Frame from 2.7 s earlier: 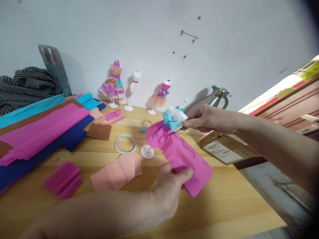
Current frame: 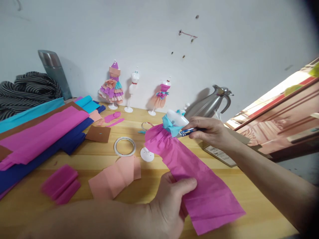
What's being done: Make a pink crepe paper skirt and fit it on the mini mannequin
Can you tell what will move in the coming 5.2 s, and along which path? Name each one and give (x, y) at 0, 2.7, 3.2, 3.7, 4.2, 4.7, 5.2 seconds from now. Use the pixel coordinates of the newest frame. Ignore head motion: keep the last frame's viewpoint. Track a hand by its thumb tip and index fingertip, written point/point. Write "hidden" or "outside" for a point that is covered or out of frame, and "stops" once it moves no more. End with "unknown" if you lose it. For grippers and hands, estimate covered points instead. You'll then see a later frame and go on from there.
long pink crepe paper strip: (205, 187) (212, 182) (210, 181) (208, 180) stops
blue thread snips: (189, 131) hidden hidden (192, 137) (189, 136) (189, 137) (191, 138)
left hand: (204, 183)/(192, 183) (213, 184)/(203, 176) (209, 182)/(198, 172) (208, 182)/(197, 173) (207, 181)/(197, 174) (204, 178)/(195, 172) (207, 181)/(197, 174)

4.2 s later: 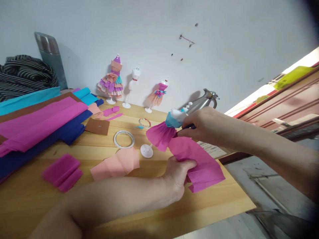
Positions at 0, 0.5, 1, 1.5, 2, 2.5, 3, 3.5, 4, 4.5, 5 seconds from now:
long pink crepe paper strip: (199, 163) (199, 164) (200, 164) (201, 166) (201, 166) (202, 167) (203, 170) (203, 170) (202, 173) (182, 178) (182, 176)
blue thread snips: (187, 128) (187, 129) (189, 130) (184, 132) (183, 133) (186, 133) (184, 137) (184, 138) (182, 141) (192, 152) (184, 155)
left hand: (201, 165)/(191, 161) (198, 163)/(191, 159) (201, 165)/(191, 161) (200, 166)/(193, 160) (200, 166)/(191, 160) (200, 167)/(192, 162) (201, 169)/(194, 162) (202, 170)/(195, 164) (200, 171)/(194, 165) (179, 175)/(180, 170) (177, 168)/(179, 166)
right hand: (178, 131)/(191, 137) (180, 132)/(190, 137) (184, 132)/(192, 138) (179, 134)/(185, 139) (179, 135)/(186, 139) (181, 137)/(186, 141) (178, 140)/(185, 145) (179, 140)/(186, 146) (177, 144)/(183, 150) (187, 155)/(195, 158) (181, 158)/(186, 159)

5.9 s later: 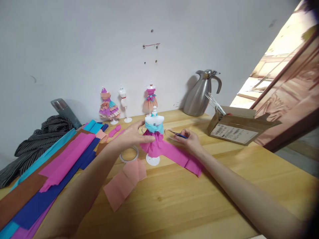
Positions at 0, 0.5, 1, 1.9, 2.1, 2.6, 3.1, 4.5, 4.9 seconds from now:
mini mannequin with blue top and pink skirt: (154, 135) (147, 132) (128, 116) (129, 117) (129, 117) (134, 121) (133, 121) stops
blue thread snips: (178, 135) (184, 132) (164, 121) (154, 136) (154, 136) (155, 137) (156, 134) (154, 139) (156, 138)
left hand: (155, 138)/(154, 122) (151, 131)/(149, 122) (130, 116)/(124, 110) (131, 115)/(124, 109) (131, 116)/(125, 110) (135, 119)/(131, 111) (136, 118)/(131, 112) (133, 120)/(127, 112) (133, 120)/(128, 114)
right hand: (173, 136)/(183, 138) (177, 134)/(186, 136) (162, 125)/(161, 131) (154, 137)/(153, 148) (154, 136)/(153, 148) (155, 135)/(156, 149) (157, 133)/(160, 147) (155, 138)/(158, 151) (156, 135)/(157, 149)

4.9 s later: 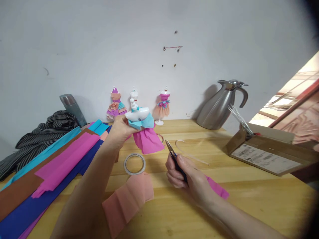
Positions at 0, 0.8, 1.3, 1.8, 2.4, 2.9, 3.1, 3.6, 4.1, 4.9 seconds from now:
mini mannequin with blue top and pink skirt: (144, 129) (152, 136) (151, 135) (154, 138) (157, 140) (156, 139) (157, 141) (153, 136) (157, 140) (159, 141)
left hand: (147, 129)/(141, 120) (154, 134)/(153, 125) (152, 133)/(151, 121) (157, 136)/(154, 128) (162, 139)/(156, 129) (161, 138)/(155, 130) (164, 140)/(156, 134) (156, 136)/(153, 125) (163, 140)/(159, 128) (165, 141)/(160, 131)

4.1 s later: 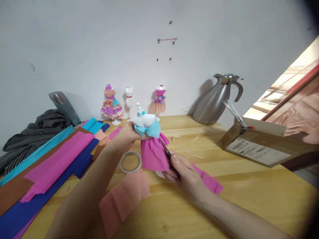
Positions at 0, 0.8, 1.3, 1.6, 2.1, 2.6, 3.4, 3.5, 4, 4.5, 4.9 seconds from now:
mini mannequin with blue top and pink skirt: (151, 138) (153, 139) (144, 130) (145, 132) (147, 136) (148, 137) (148, 137) (148, 137) (148, 138) (148, 137) (152, 140)
blue thread snips: (169, 155) (169, 153) (173, 149) (167, 189) (170, 194) stops
left hand: (156, 137)/(153, 125) (159, 138)/(154, 128) (146, 130)/(143, 123) (147, 132)/(144, 125) (149, 137)/(148, 125) (150, 138)/(149, 124) (152, 137)/(147, 125) (152, 137)/(146, 125) (151, 138)/(147, 126) (151, 138)/(147, 125) (156, 140)/(149, 130)
right hand: (170, 153)/(172, 171) (170, 152)/(174, 169) (177, 150)/(171, 164) (166, 191)/(164, 192) (161, 141)/(160, 144) (154, 137)/(157, 142) (155, 135)/(156, 141) (155, 135)/(157, 140) (156, 135)/(158, 142) (156, 134)/(157, 137) (155, 134)/(167, 130)

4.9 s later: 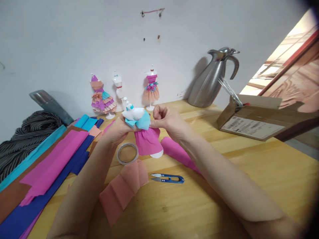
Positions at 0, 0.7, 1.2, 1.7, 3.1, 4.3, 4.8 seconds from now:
mini mannequin with blue top and pink skirt: (143, 130) (139, 124) (139, 121) (131, 114) (128, 114) (131, 114) (131, 113)
left hand: (146, 130)/(139, 120) (143, 124)/(139, 117) (142, 122)/(138, 113) (135, 114)/(130, 108) (130, 109)/(126, 108) (134, 111)/(129, 107) (135, 112)/(130, 109)
right hand: (144, 123)/(157, 118) (157, 150)/(147, 151) (155, 130)/(160, 133) (146, 125)/(151, 121) (141, 133)/(143, 128) (147, 121)/(150, 119) (149, 120)/(151, 120)

